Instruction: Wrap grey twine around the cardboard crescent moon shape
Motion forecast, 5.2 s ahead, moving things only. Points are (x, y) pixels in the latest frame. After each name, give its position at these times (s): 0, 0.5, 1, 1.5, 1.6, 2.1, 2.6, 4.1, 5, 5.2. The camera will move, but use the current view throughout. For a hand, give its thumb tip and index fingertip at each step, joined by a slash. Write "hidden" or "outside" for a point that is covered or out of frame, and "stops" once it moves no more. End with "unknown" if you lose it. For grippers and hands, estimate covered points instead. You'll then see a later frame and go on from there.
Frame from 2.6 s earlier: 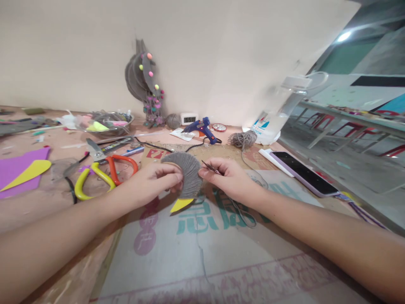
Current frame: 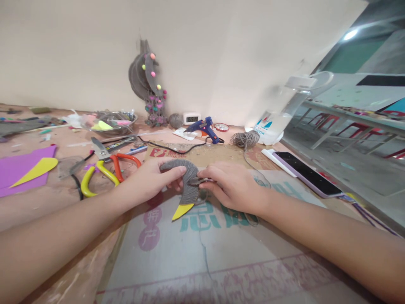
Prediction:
twine-wrapped crescent moon with yellow tip: (190, 179) (189, 180) (190, 179) (190, 179) (189, 179) (190, 180) (191, 178) (179, 169) (189, 165) (188, 164)
small pink utility knife: (201, 181) (200, 182) (198, 183) (198, 184) (198, 184) (200, 182) (212, 169) (210, 182) (210, 178) (209, 175)
left hand: (188, 170)/(185, 183) (188, 170)/(183, 184) (188, 171)/(184, 184) (188, 171)/(185, 184) (188, 171)/(185, 184) (188, 172)/(185, 184) (188, 169)/(185, 181) (190, 181)/(193, 173) (192, 178)/(188, 188) (191, 176)/(186, 187)
right hand: (203, 184)/(200, 179) (201, 185)/(199, 181) (201, 186)/(200, 182) (200, 187)/(199, 182) (200, 186)/(199, 182) (201, 184)/(200, 180) (201, 173)/(202, 172) (206, 185)/(191, 179) (195, 181)/(199, 186) (198, 178)/(198, 179)

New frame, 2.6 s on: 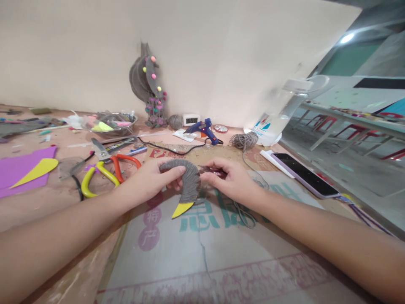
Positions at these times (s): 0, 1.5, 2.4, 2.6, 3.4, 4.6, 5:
twine-wrapped crescent moon with yellow tip: (190, 179) (178, 170) (188, 166) (187, 165) (181, 162) stops
small pink utility knife: (211, 170) (211, 183) (211, 178) (210, 176) (202, 176) stops
left hand: (188, 170)/(184, 181) (190, 182)/(192, 174) (191, 179)/(188, 188) (190, 177)/(186, 188) (186, 173)/(185, 181) stops
right hand: (200, 174)/(202, 173) (205, 186)/(191, 180) (194, 182)/(198, 187) (197, 178)/(198, 180) (205, 179)/(202, 174) (204, 181)/(199, 174) (203, 181)/(198, 176)

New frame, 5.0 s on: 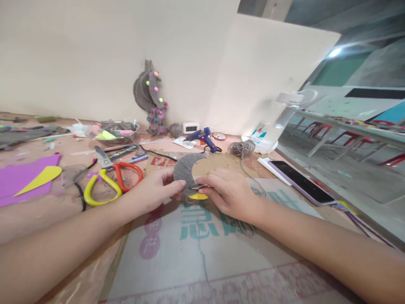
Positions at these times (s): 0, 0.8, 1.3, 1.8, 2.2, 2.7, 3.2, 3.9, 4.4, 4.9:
twine-wrapped crescent moon with yellow tip: (183, 172) (185, 174) (188, 174) (189, 174) (180, 166) (183, 166) (183, 163) (180, 160) stops
small pink utility knife: (201, 187) (206, 177) (210, 183) (210, 183) (212, 160) (207, 170) (204, 168) (208, 169) stops
blue hot glue gun: (202, 136) (202, 136) (202, 136) (202, 136) (202, 136) (202, 136) (202, 136) (202, 136) (202, 135) (205, 122)
left hand: (187, 183)/(186, 190) (187, 182)/(189, 189) (190, 187)/(190, 192) (188, 179)/(185, 192) (184, 169)/(184, 178) (190, 173)/(185, 182) (191, 173)/(186, 182) (185, 166)/(184, 177) (187, 168)/(184, 177) (186, 164)/(182, 176)
right hand: (202, 189)/(198, 183) (204, 184)/(200, 174) (198, 187)/(199, 191) (198, 186)/(199, 191) (214, 164)/(206, 155) (214, 164)/(208, 157) (213, 164)/(208, 160) (222, 153)/(219, 141) (202, 142)/(205, 139) (204, 129)/(206, 130)

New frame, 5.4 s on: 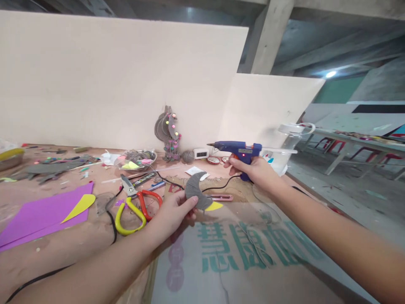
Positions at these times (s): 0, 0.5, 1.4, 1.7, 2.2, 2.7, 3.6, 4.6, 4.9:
twine-wrapped crescent moon with yellow tip: (193, 191) (187, 187) stops
blue hot glue gun: (238, 149) (246, 201) (235, 210) (234, 210) (235, 211) (235, 209) (237, 205) (237, 202) (236, 201)
left hand: (199, 196)/(198, 204) (193, 193)/(190, 203) (191, 192)/(187, 202) (192, 193)/(187, 202) (192, 192)/(188, 202) (192, 192)/(188, 202) (194, 193)/(189, 201) (195, 194)/(190, 203) (195, 194)/(193, 202)
right hand: (229, 160)/(228, 164) (234, 206)/(231, 206) (226, 217)/(225, 210) (225, 217)/(224, 208) (226, 216)/(231, 218) (227, 214)/(233, 217) (230, 209)/(232, 211) (231, 207)/(233, 210) (229, 204)/(230, 204)

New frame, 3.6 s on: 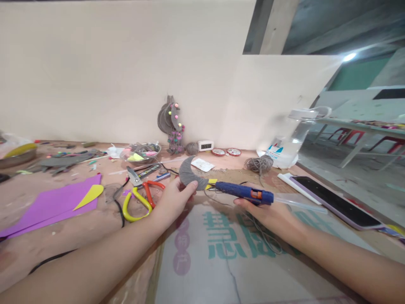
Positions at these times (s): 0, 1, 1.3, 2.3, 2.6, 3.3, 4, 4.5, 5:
twine-wrapped crescent moon with yellow tip: (187, 174) (187, 176) (189, 175) (191, 177) (190, 178) (191, 176) (189, 176) (194, 182) (197, 183)
blue hot glue gun: (244, 193) (244, 191) (243, 189) (223, 155) (208, 158) (221, 148) (223, 154) stops
left hand: (198, 182)/(193, 191) (199, 183)/(195, 192) (199, 183)/(198, 191) (201, 183)/(200, 187) (201, 184)/(200, 191) (200, 181)/(195, 192) (199, 181)/(194, 194) (199, 184)/(196, 195) (201, 189)/(200, 179)
right hand: (236, 197)/(239, 201) (237, 196)/(240, 199) (236, 192)/(236, 193) (220, 165)/(216, 161) (207, 165)/(209, 162) (219, 155)/(222, 154) (225, 181)/(220, 182) (217, 211)/(215, 214) (220, 204)/(217, 207)

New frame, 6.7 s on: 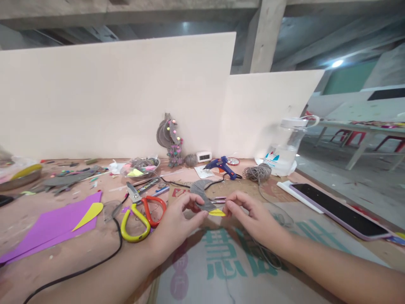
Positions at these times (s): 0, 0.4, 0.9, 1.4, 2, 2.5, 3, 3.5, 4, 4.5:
left hand: (205, 212)/(204, 205) (204, 213)/(202, 206) (201, 205)/(204, 207) (200, 217)/(202, 207) (204, 217)/(202, 214) (203, 218)/(206, 208) (200, 205)/(202, 206) (201, 204)/(204, 187) (202, 209)/(211, 202) (206, 213)/(210, 201)
right hand: (227, 202)/(227, 210) (226, 202)/(227, 211) (224, 205)/(223, 212) (218, 220)/(219, 222) (222, 216)/(223, 223) (222, 212)/(223, 220) (226, 201)/(223, 200) (216, 222)/(216, 226) (218, 217)/(219, 222) (221, 211)/(221, 216)

